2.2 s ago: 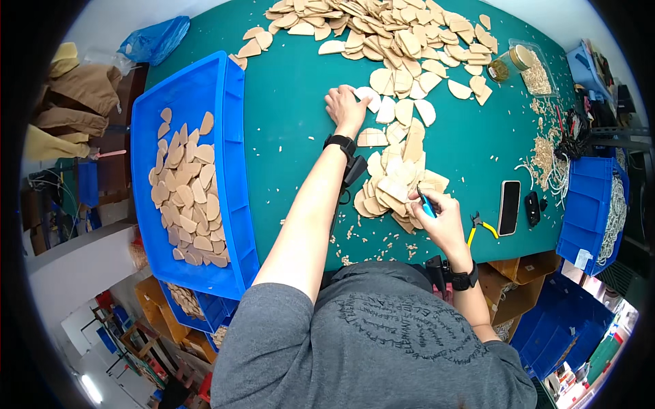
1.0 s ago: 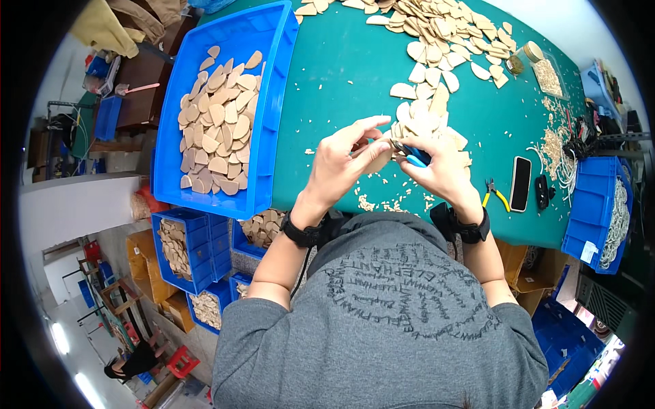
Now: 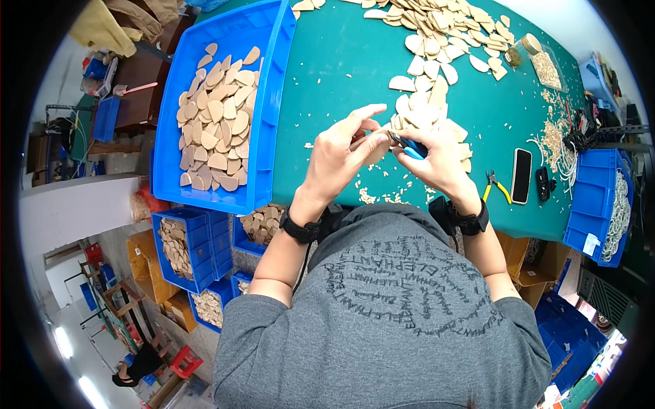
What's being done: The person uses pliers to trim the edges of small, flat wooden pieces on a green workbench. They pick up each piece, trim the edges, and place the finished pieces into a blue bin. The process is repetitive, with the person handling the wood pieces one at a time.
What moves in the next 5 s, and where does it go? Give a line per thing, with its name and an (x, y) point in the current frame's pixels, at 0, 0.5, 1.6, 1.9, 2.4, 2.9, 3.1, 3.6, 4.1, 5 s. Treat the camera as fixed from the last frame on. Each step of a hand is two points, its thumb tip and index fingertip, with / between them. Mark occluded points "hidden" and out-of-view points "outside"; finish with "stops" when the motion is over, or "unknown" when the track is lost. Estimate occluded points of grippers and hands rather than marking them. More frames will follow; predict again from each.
blue-handled cutting pliers: (409, 146) (414, 143) (448, 144) (448, 142) (444, 130) (432, 138) (432, 140) (431, 140) (459, 139) (441, 148)
flat half-round wooden piece: (401, 84) (401, 84) (405, 86) (396, 80) (406, 116) (397, 127) (397, 128) (395, 127) (238, 112) hidden
left hand: (383, 138)/(382, 107) (380, 135)/(376, 106) (406, 94)/(409, 80) (393, 84)/(392, 79) (414, 111)/(413, 105) (409, 127)/(405, 115) (407, 127)/(402, 116) (407, 127)/(402, 115) (247, 98)/(227, 91) (416, 125)/(418, 126)
right hand: (398, 152)/(397, 139) (401, 146)/(399, 135) (435, 142)/(435, 138) (436, 139)/(435, 134) (430, 131)/(432, 118) (420, 142)/(419, 122) (418, 142)/(418, 122) (420, 140)/(418, 128) (444, 138)/(443, 134) (430, 148)/(432, 134)

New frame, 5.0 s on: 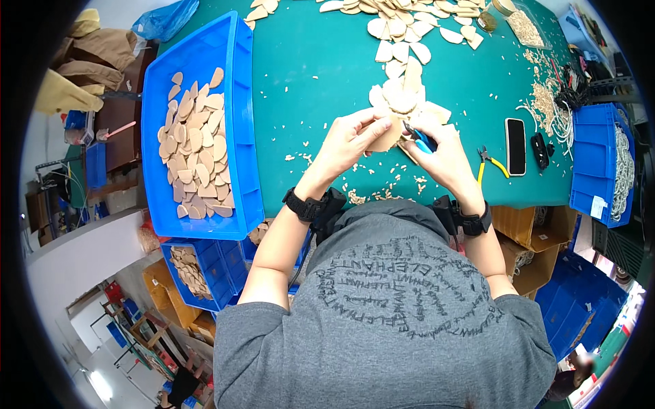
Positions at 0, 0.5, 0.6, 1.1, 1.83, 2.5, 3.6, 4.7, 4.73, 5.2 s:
blue-handled cutting pliers: (421, 139) (415, 142) (415, 143) (431, 132) (446, 142) (418, 142) (450, 149) (420, 172) (419, 173) (410, 173)
flat half-round wooden piece: (383, 134) (379, 141) (379, 141) (309, 134) hidden hidden hidden hidden hidden hidden
flat half-round wooden piece: hidden hidden hidden hidden (399, 118) (379, 141) hidden hidden hidden hidden
flat half-round wooden piece: hidden hidden hidden hidden hidden (382, 161) (382, 161) (385, 170) (384, 171) (374, 172)
left hand: (387, 122)/(391, 122) (387, 132)/(386, 122) (387, 132)/(386, 122) (303, 125)/(307, 123) (399, 120)/(401, 112) (389, 135)/(389, 122) (291, 129)/(279, 120) (399, 174)/(395, 159) (399, 174)/(394, 159) (388, 177)/(384, 159)
right hand: (408, 142)/(408, 126) (402, 146)/(401, 132) (402, 145)/(400, 134) (416, 134)/(414, 130) (435, 143)/(435, 135) (405, 146)/(405, 132) (436, 149)/(434, 146) (409, 180)/(406, 166) (408, 180)/(405, 166) (402, 182)/(398, 172)

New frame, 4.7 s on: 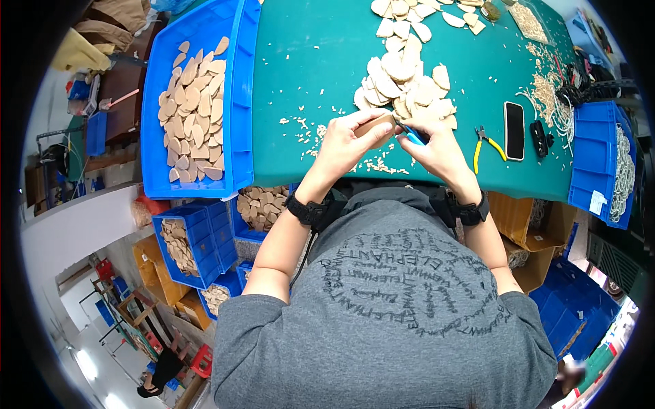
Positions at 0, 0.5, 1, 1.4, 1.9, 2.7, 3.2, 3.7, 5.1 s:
blue-handled cutting pliers: (412, 134) (403, 134) (423, 126) (455, 130) (470, 119) (463, 114) (461, 114) (472, 108) (467, 121)
flat half-round wooden piece: (377, 130) (366, 129) (235, 115) hidden hidden hidden hidden hidden hidden
flat half-round wooden piece: hidden hidden hidden (392, 71) (411, 87) (428, 108) (428, 108) (241, 87) hidden
left hand: (390, 130)/(387, 117) (379, 130)/(377, 116) (236, 104)/(231, 94) (404, 77)/(389, 62) (399, 73)/(405, 73) (438, 113)/(435, 89) (437, 112)/(436, 90) (244, 82)/(223, 76) (401, 80)/(403, 84)
right hand: (401, 140)/(399, 128) (394, 141)/(391, 132) (408, 129)/(406, 126) (442, 131)/(441, 127) (459, 121)/(455, 113) (451, 118)/(444, 100) (451, 118)/(445, 107) (462, 114)/(459, 111) (457, 122)/(455, 116)

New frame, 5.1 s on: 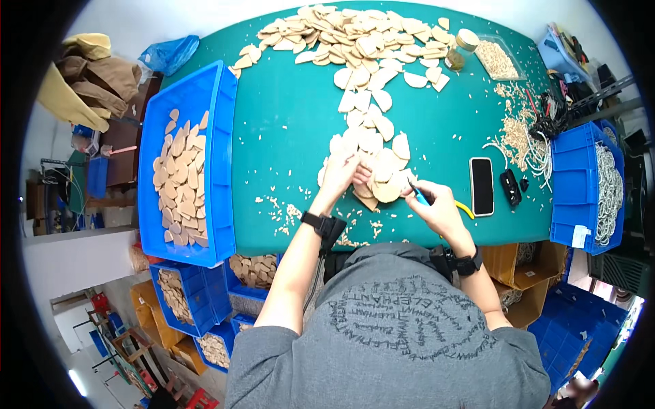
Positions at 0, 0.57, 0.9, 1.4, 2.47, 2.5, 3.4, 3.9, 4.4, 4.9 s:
blue-handled cutting pliers: (420, 195) (415, 180) (415, 181) (416, 182) (417, 186) (419, 185) (408, 185) (406, 181) (419, 177) (421, 184)
flat half-round wooden piece: (359, 168) (379, 183) (376, 186) (377, 186) hidden hidden hidden hidden hidden hidden
flat half-round wooden piece: hidden hidden hidden hidden hidden hidden (367, 178) (369, 176) (256, 156) hidden
left hand: (360, 157)/(364, 159) (370, 192)/(369, 171) (368, 195)/(368, 173) (367, 195)/(367, 174) (346, 166)/(328, 151) (358, 168)/(342, 152) (370, 175)/(364, 162) (371, 177)/(366, 164) (248, 157)/(247, 149) (355, 165)/(339, 157)
right hand: (409, 198)/(408, 192) (401, 184)/(401, 169) (403, 186)/(399, 170) (407, 189)/(397, 173) (406, 190)/(404, 184) (406, 190)/(404, 184) (392, 187)/(392, 179) (394, 183)/(394, 179) (404, 181)/(403, 177) (407, 188)/(407, 184)

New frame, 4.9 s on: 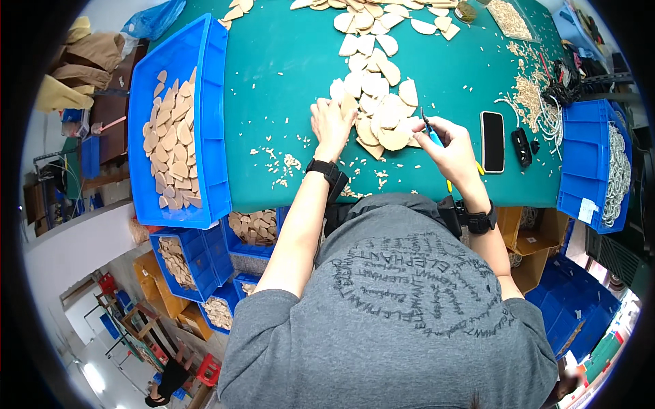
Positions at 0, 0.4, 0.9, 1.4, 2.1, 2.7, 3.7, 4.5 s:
blue-handled cutting pliers: (432, 132) (414, 139) (411, 139) (410, 138) (425, 136) (419, 138) (423, 131) (418, 130)
flat half-round wooden piece: (347, 107) (371, 135) (375, 141) (374, 139) hidden hidden hidden hidden
flat half-round wooden piece: hidden hidden hidden hidden (340, 120) (357, 106) (386, 122) (383, 123)
left hand: (357, 112)/(339, 104) (379, 128)/(390, 124) (392, 136)/(394, 122) (389, 135)/(389, 123) (249, 105)/(242, 108) (350, 110)/(354, 104) (386, 139)/(385, 119) (383, 139)/(383, 119)
right hand: (416, 136)/(416, 131) (402, 143)/(400, 129) (400, 147)/(395, 129) (401, 145)/(394, 131) (411, 140)/(409, 134) (405, 140)/(404, 130) (407, 134)/(406, 126) (406, 134)/(404, 130)

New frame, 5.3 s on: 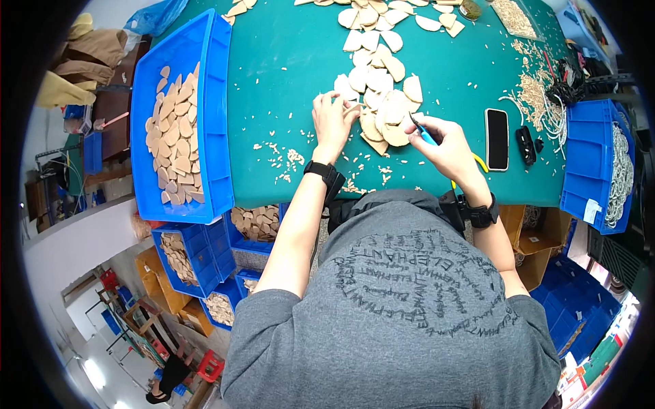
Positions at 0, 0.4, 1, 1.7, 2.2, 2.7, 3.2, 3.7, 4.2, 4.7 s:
flat half-round wooden piece: (346, 106) (378, 131) (378, 132) (377, 132) (356, 130) hidden hidden hidden hidden hidden
flat half-round wooden piece: hidden hidden hidden hidden hidden (336, 114) (372, 128) (375, 130) (373, 130) hidden
left hand: (358, 113)/(347, 105) (384, 126)/(384, 111) (382, 130)/(381, 114) (381, 129)/(380, 114) (362, 125)/(360, 110) (344, 111)/(327, 103) (382, 123)/(381, 108) (389, 128)/(389, 111) (386, 125)/(385, 111) (256, 101)/(229, 101)
right hand: (409, 137)/(409, 130) (403, 141)/(400, 124) (405, 137)/(402, 124) (405, 137)/(400, 122) (411, 131)/(409, 126) (410, 136)/(410, 130) (402, 139)/(400, 122) (401, 137)/(397, 119) (400, 136)/(399, 128) (416, 132)/(416, 130)

